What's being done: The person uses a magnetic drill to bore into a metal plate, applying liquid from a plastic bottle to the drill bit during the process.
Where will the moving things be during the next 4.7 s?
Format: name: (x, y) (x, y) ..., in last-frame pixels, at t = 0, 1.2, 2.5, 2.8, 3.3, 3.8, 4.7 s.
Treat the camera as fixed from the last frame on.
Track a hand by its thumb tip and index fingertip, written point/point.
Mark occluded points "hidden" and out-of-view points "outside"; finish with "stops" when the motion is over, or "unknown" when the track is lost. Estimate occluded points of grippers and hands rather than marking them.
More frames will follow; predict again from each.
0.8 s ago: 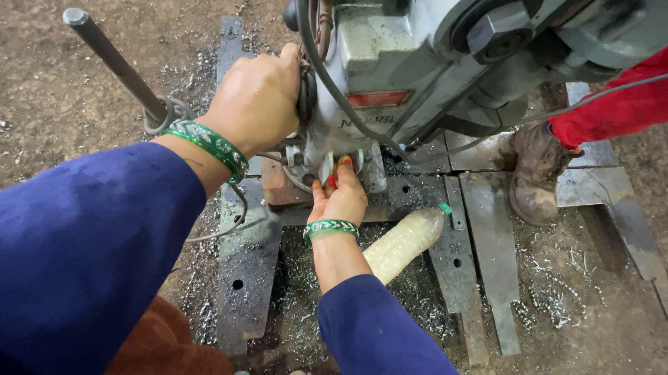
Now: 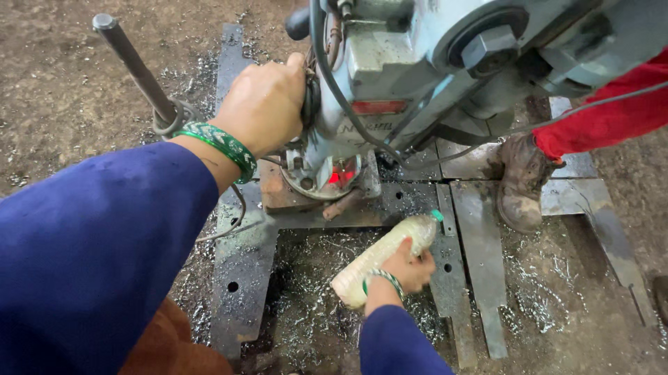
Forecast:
plastic bottle with green cap: (384, 258) (390, 246) (387, 249) (387, 249) (389, 248) (385, 251) (389, 255)
right hand: (402, 237)/(417, 249) (381, 258)/(411, 246) (379, 260)/(407, 249) (381, 260)/(409, 247) (382, 259)/(410, 244) (376, 263)/(404, 253) (403, 228)/(434, 230)

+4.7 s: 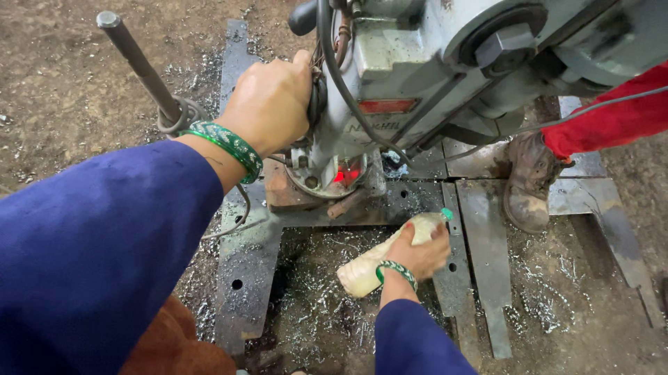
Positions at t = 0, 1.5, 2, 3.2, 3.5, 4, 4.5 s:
left hand: (294, 104)/(294, 77) (293, 105)/(293, 77) (300, 96)/(299, 73) (300, 94)/(296, 65) (300, 94)/(300, 67) (297, 90)/(294, 60) (231, 137)/(215, 126)
right hand: (407, 227)/(437, 229) (349, 165)/(343, 172) (268, 321)/(273, 329) (279, 337)/(282, 340) (360, 287)/(362, 286) (629, 195)/(630, 197) (659, 142)/(658, 144)

